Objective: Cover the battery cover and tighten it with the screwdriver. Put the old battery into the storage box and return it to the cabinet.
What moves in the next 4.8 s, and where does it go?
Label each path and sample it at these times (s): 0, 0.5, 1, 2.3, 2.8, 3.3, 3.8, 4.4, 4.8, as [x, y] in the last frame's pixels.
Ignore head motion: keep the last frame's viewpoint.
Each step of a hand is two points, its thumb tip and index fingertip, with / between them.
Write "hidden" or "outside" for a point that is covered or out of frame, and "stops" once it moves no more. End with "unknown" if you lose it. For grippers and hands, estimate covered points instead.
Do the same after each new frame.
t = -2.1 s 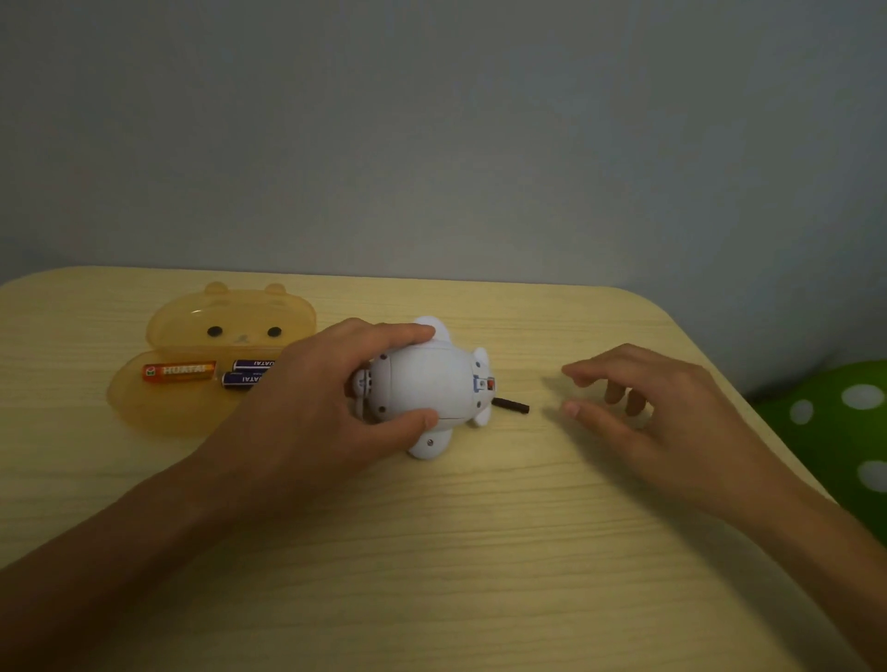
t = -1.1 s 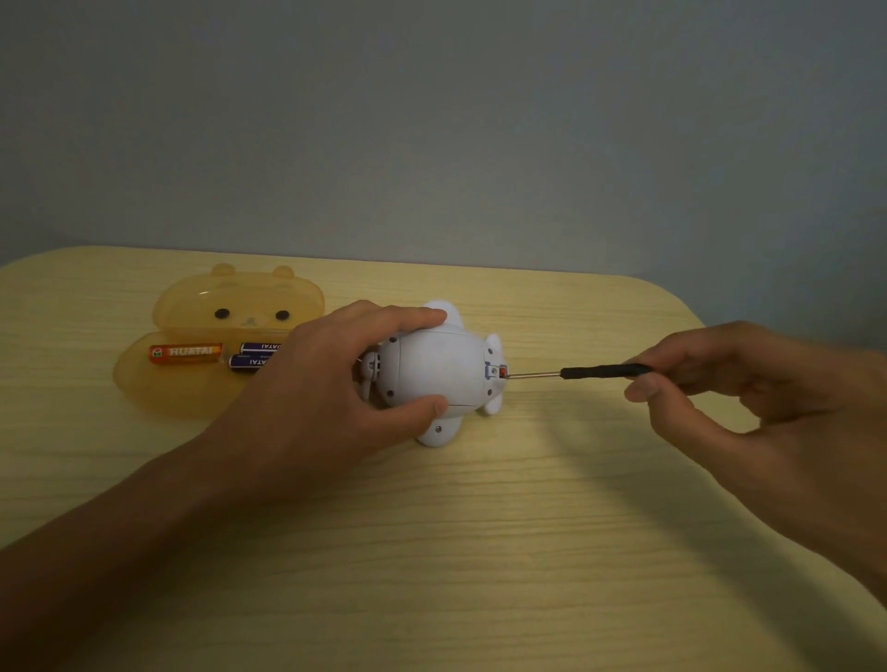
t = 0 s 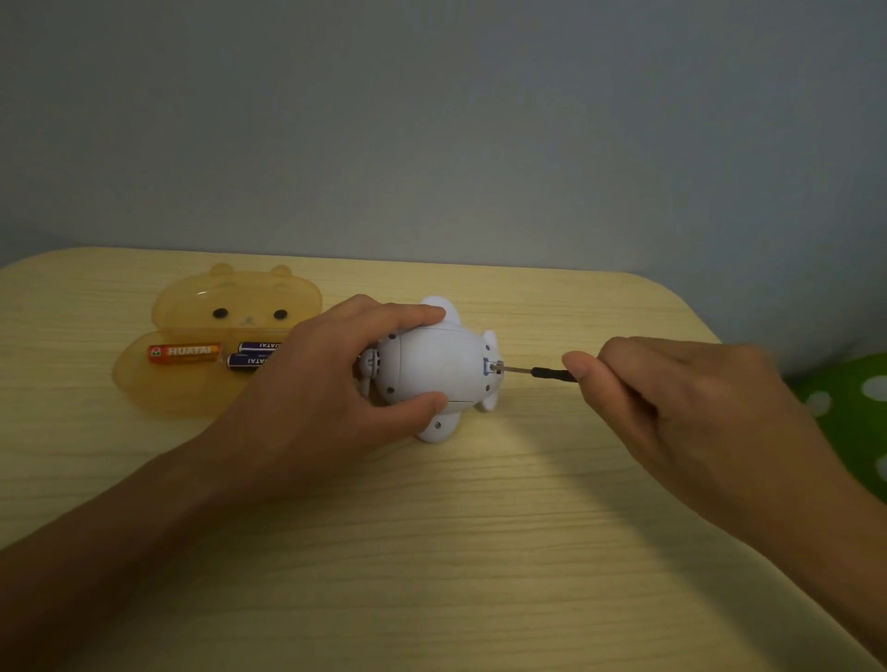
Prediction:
white toy airplane: [435, 367] [433, 367] [437, 369] [438, 371] [457, 389] [435, 394] stops
small black screwdriver: [547, 373] [548, 360] [547, 362] [551, 365] [559, 378] [562, 387] stops
yellow bear-face storage box: [216, 344] [216, 344] [216, 344] [216, 344] [216, 344] [216, 344] [225, 342] [168, 386] [211, 391]
left hand: [438, 400]/[436, 306] [440, 400]/[437, 306] [439, 401]/[442, 308] [440, 405]/[443, 312] [459, 419]/[461, 328] [308, 257]/[304, 218] [219, 303]/[190, 254] [212, 325]/[235, 318] [259, 401]/[284, 330]
right hand: [577, 359]/[630, 402] [576, 361]/[574, 351] [560, 365]/[565, 359] [564, 351]/[605, 384] [567, 375]/[573, 381] [552, 322]/[540, 327] [413, 289]/[418, 285] [292, 315]/[312, 293] [286, 384]/[321, 356]

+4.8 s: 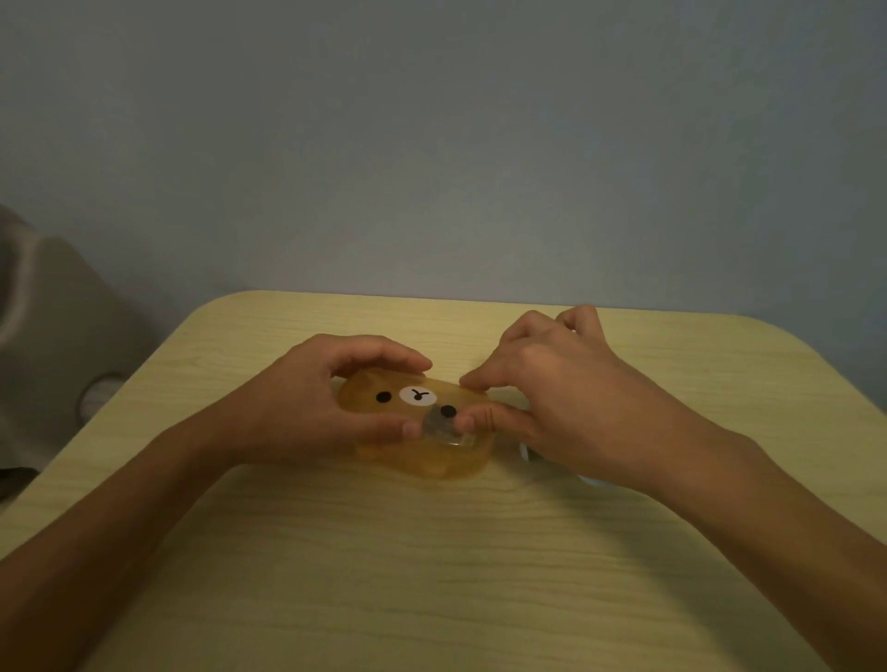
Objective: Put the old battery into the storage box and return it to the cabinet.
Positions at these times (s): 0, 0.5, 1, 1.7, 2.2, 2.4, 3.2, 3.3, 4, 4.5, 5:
small black screwdriver: [704, 434] [704, 434] [694, 434] outside hidden hidden hidden hidden hidden hidden hidden
yellow bear-face storage box: [419, 423] [449, 425] [466, 423] outside hidden hidden hidden hidden hidden hidden hidden
left hand: [419, 429]/[431, 368] [447, 427]/[451, 369] [440, 475]/[454, 369] [525, 116]/[519, 37] unknown
right hand: [447, 417]/[458, 391] [584, 337]/[566, 313] [693, 439]/[685, 438] [768, 25]/[770, 12] unknown

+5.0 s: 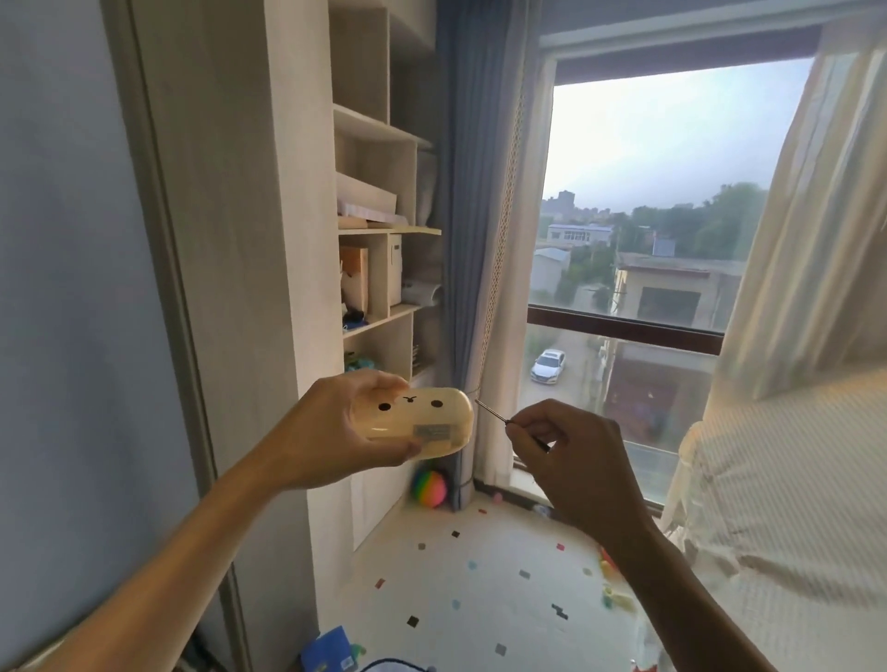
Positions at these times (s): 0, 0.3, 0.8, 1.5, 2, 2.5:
small black screwdriver: [507, 421] [484, 364] [500, 296] [469, 278] [429, 277] [405, 297]
yellow bear-face storage box: [412, 421] [421, 368] [462, 297] [444, 281] [413, 285] [405, 302]
left hand: [422, 449]/[411, 383] [426, 384]/[420, 343] [465, 301]/[459, 285] [448, 285]/[442, 274] [422, 287]/[406, 280] [409, 302]/[395, 303]
right hand: [516, 428]/[514, 427] [489, 370]/[487, 369] [503, 300]/[500, 297] [470, 279]/[469, 279] [430, 279]/[430, 280] [410, 297]/[409, 299]

